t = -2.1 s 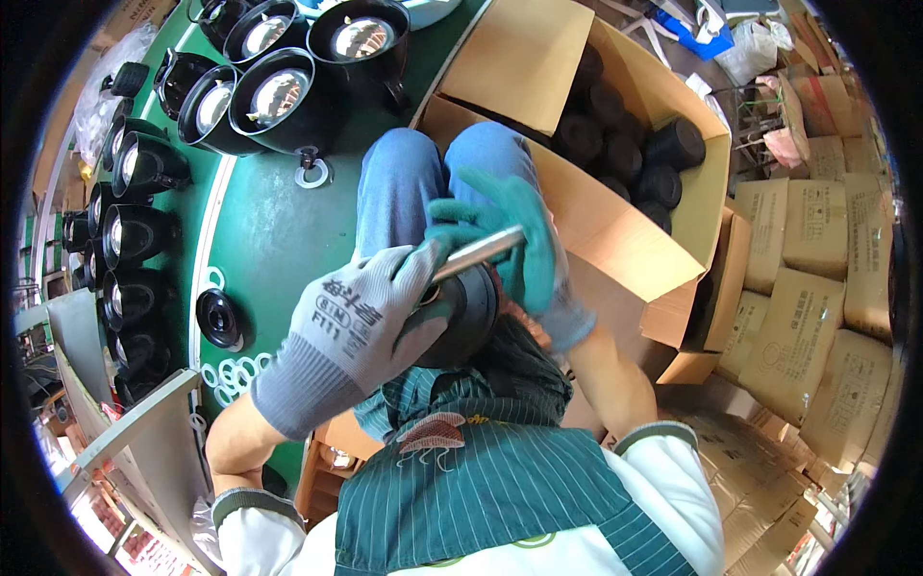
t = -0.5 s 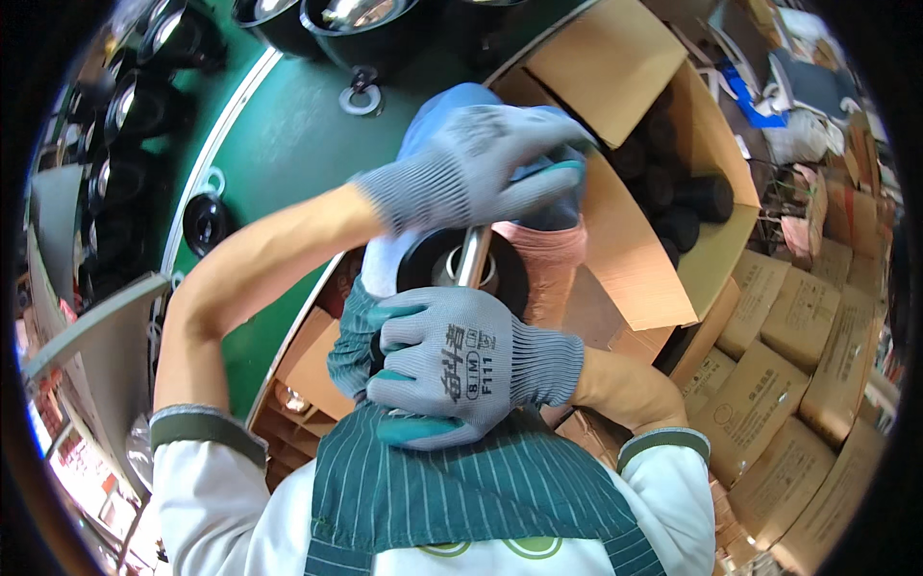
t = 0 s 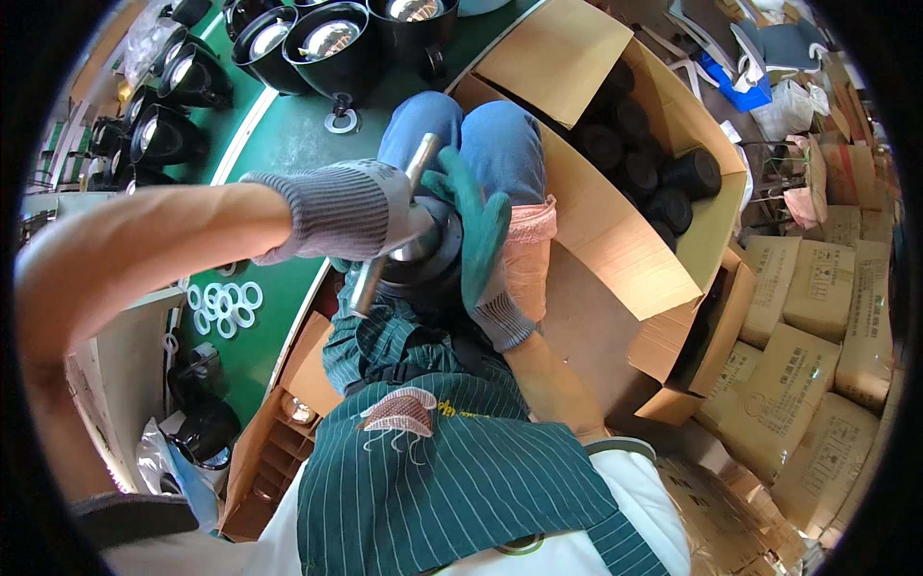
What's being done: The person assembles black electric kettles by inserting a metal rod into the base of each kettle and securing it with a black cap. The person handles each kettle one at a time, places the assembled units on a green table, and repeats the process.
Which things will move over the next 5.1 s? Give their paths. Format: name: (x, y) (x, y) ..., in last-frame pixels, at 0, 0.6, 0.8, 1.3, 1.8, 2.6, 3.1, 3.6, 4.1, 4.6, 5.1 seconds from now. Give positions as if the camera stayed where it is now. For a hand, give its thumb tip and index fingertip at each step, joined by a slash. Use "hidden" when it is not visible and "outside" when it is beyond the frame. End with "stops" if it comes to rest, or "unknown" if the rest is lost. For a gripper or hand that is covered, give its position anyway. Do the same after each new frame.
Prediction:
metal T-handle wrench: (397, 226) (421, 196) (413, 219) (366, 159) (277, 180) stops
black kettle: (425, 262) (437, 274) (437, 274) (440, 261) (458, 193) outside outside stops
black kettle: hidden hidden hidden hidden (176, 43) (176, 43) (188, 34) hidden (292, 50) (541, 167) (409, 137)
left hand: (429, 215)/(377, 224) (448, 247)/(406, 195) (415, 280)/(404, 210) (376, 211)/(365, 149) (303, 229)/(267, 191) outside (206, 25)/(197, 27) unknown
right hand: (486, 194)/(455, 160) (445, 137)/(428, 140) (464, 181)/(451, 175) (450, 269)/(480, 184) (502, 189)/(525, 133) (514, 117)/(473, 116) (528, 129)/(490, 116) (413, 80)/(412, 60) (403, 165)/(409, 79) (548, 262)/(589, 192) (631, 93)/(641, 91)

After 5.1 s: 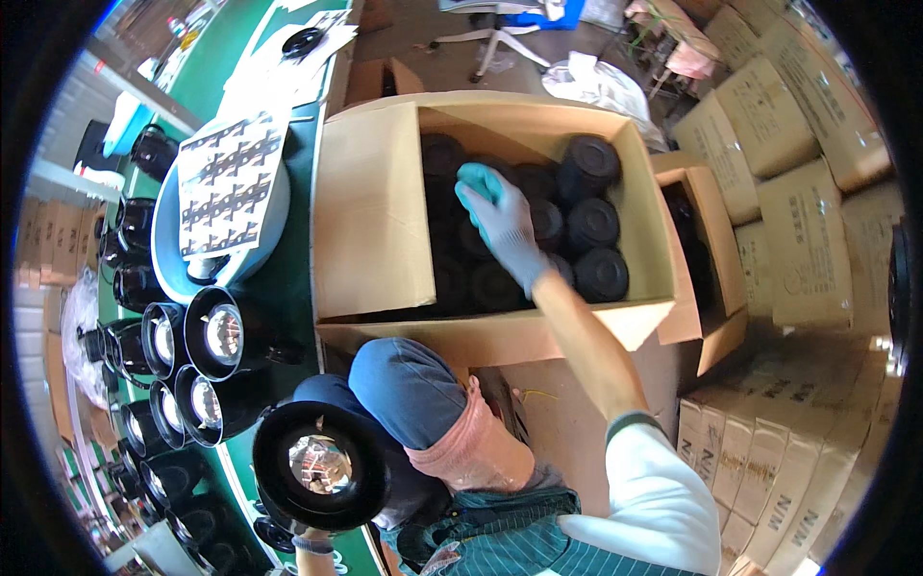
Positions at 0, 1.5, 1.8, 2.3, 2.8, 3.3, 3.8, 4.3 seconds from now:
black kettle: (320, 464) (354, 510) (372, 518) (380, 521) (372, 543) (376, 537) (363, 505) (364, 527)
black round base cap: hidden (403, 478) (446, 486) (464, 443) (423, 524) (430, 489) (434, 439) (429, 475)
left hand: (317, 450)/(295, 424) (379, 520)/(381, 494) (363, 518)/(364, 495) (319, 533)/(302, 527) (344, 522)/(322, 496) (336, 545)/(326, 538) (326, 530)/(304, 512) (315, 543)/(292, 531)
right hand: (449, 208)/(458, 184) (436, 572)/(358, 526) (473, 554)/(376, 514) (425, 491)/(407, 445) outside/(353, 558) (409, 573)/(352, 501) (438, 528)/(390, 440) (425, 553)/(362, 454)

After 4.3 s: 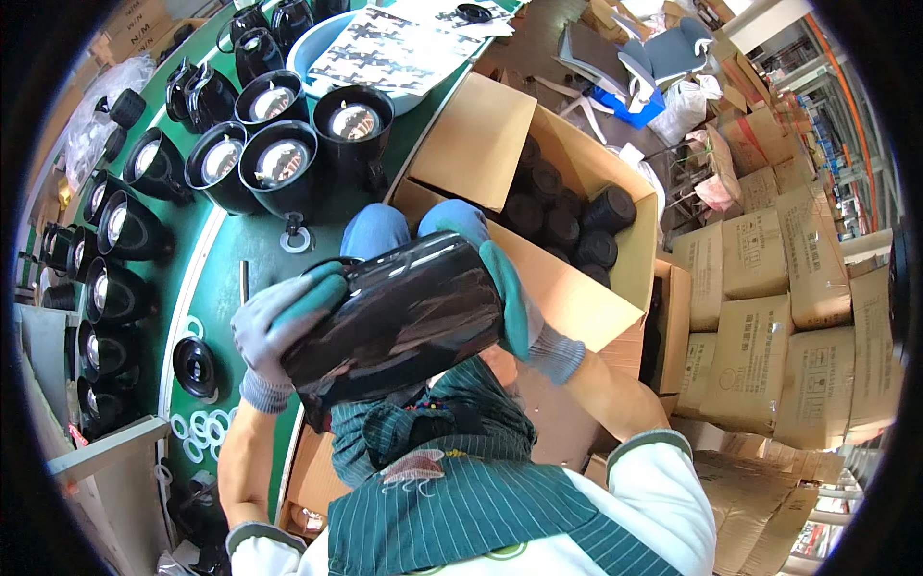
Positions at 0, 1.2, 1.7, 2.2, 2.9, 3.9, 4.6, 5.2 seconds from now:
metal T-handle wrench: (244, 282) (246, 302) (413, 291) (413, 328) (398, 323) (252, 299) (251, 309) (250, 319)
black kettle: (397, 320) (417, 339) (415, 377) (415, 377) (415, 377) (412, 365) (212, 240) (154, 125)
black round base cap: (487, 288) (412, 319) (411, 364) (411, 364) (411, 364) (413, 348) (307, 153) hidden
left hand: (328, 319)/(325, 283) (266, 313)/(238, 298) (410, 344)/(368, 274) (409, 354)/(379, 297) (385, 299)/(403, 256) (251, 327)/(235, 320) (199, 333)/(158, 300) (148, 125)/(136, 121)
right hand: (492, 323)/(476, 222) (427, 322)/(430, 252) (440, 242)/(399, 233) (436, 296)/(421, 283) (485, 393)/(485, 376) (432, 410)/(408, 327) (335, 185)/(293, 196) (523, 223)/(500, 215)

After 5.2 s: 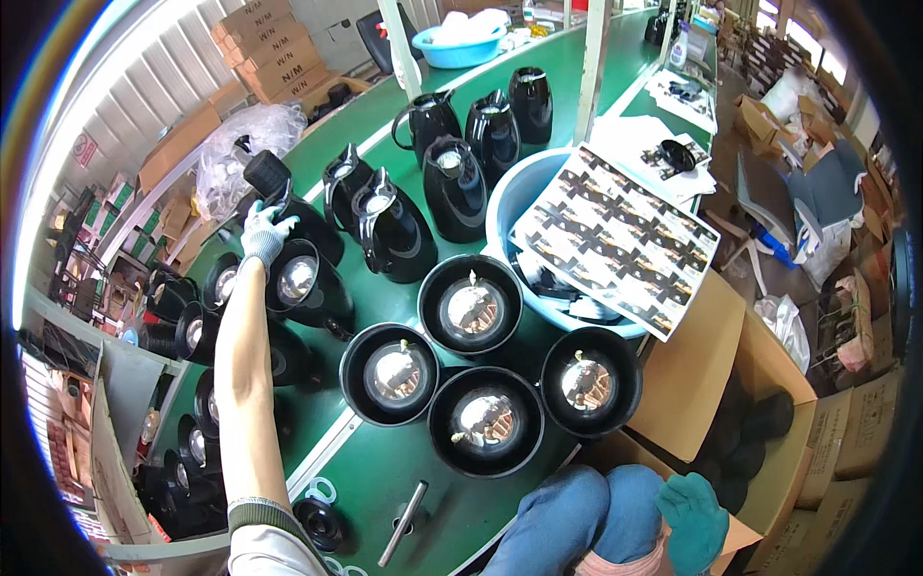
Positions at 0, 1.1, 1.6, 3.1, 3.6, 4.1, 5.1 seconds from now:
black kettle: (300, 223) (324, 225) stops
black kettle: (307, 285) (422, 513) outside (517, 541) outside outside outside
black round base cap: hidden hidden hidden (694, 568) outside outside outside
left hand: (292, 219)/(276, 206) outside outside/(455, 563) (515, 545)/(542, 527) (497, 557)/(521, 545) outside/(479, 574) (431, 566)/(464, 548)
right hand: (710, 492)/(691, 472) outside outside outside/(689, 529) outside outside/(667, 560) outside

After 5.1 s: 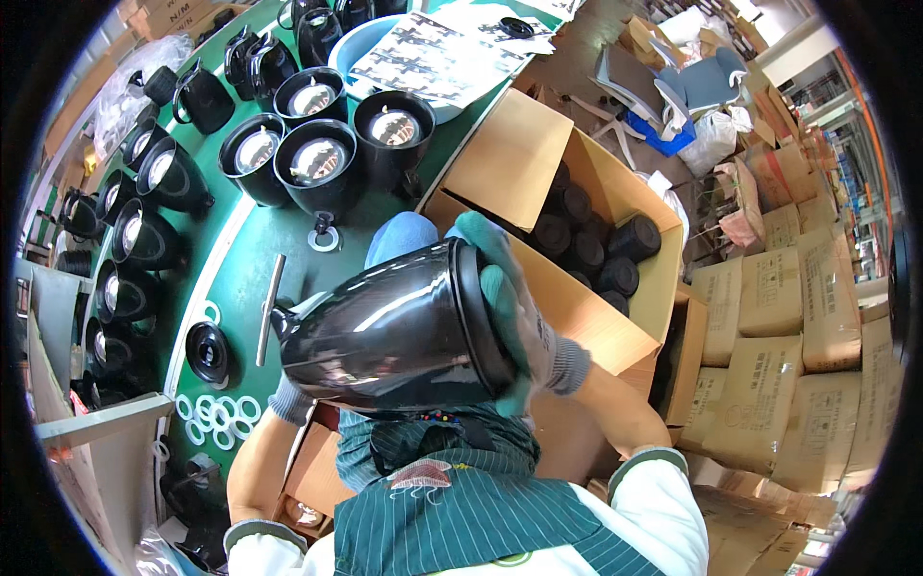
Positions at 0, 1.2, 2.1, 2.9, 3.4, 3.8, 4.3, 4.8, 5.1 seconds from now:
metal T-handle wrench: (270, 310) (270, 310) (270, 310) (465, 305) (432, 300) (447, 288) (427, 333) (447, 319) (382, 292)
black kettle: (392, 331) (411, 331) (491, 312) (466, 343) (466, 343) (466, 343) (466, 343) (466, 343) (442, 371)
black round base cap: (483, 320) (539, 332) hidden (469, 331) (469, 331) (469, 331) (469, 331) (469, 331) (450, 354)
left hand: (291, 320)/(320, 301) (286, 295)/(323, 282) (301, 305)/(273, 278) (442, 352)/(445, 286) (458, 354)/(421, 298) (465, 358)/(436, 289) (432, 247)/(461, 240) (464, 260)/(462, 244) (337, 267)/(351, 258)
right hand: (502, 391)/(485, 246) (519, 418)/(523, 279) (580, 262)/(537, 244) (523, 272)/(484, 226) (409, 251)/(377, 253) (428, 270)/(399, 257) (482, 443)/(485, 427) (449, 427)/(459, 416) (437, 403)/(441, 317)

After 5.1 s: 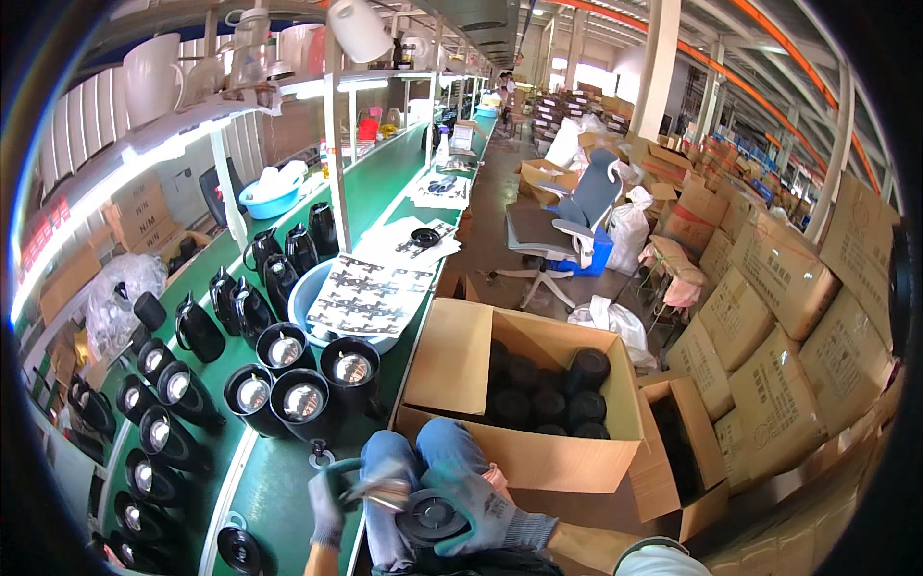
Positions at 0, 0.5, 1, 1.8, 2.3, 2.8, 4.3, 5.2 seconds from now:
metal T-handle wrench: (372, 490) (271, 511) stops
black kettle: (433, 530) (406, 472) (180, 401) (216, 344) stops
black kettle: (187, 393) (187, 393) (181, 391) (169, 387) (246, 446) (416, 502) (392, 494) (408, 517)
black round base cap: hidden hidden hidden hidden hidden hidden (449, 449) (470, 482)
left hand: (331, 477)/(341, 469) (298, 533)/(258, 510) (207, 454)/(175, 445) (187, 398)/(174, 378) (230, 503)/(228, 469) (384, 527)/(363, 479) (354, 504)/(357, 488) (348, 511)/(348, 493)
right hand: (438, 554)/(416, 492) (454, 450)/(447, 427) (361, 456)/(333, 473) (375, 476)/(359, 492) (313, 490)/(280, 445) (483, 526)/(488, 488) (475, 502)/(440, 411) (472, 511)/(450, 451)

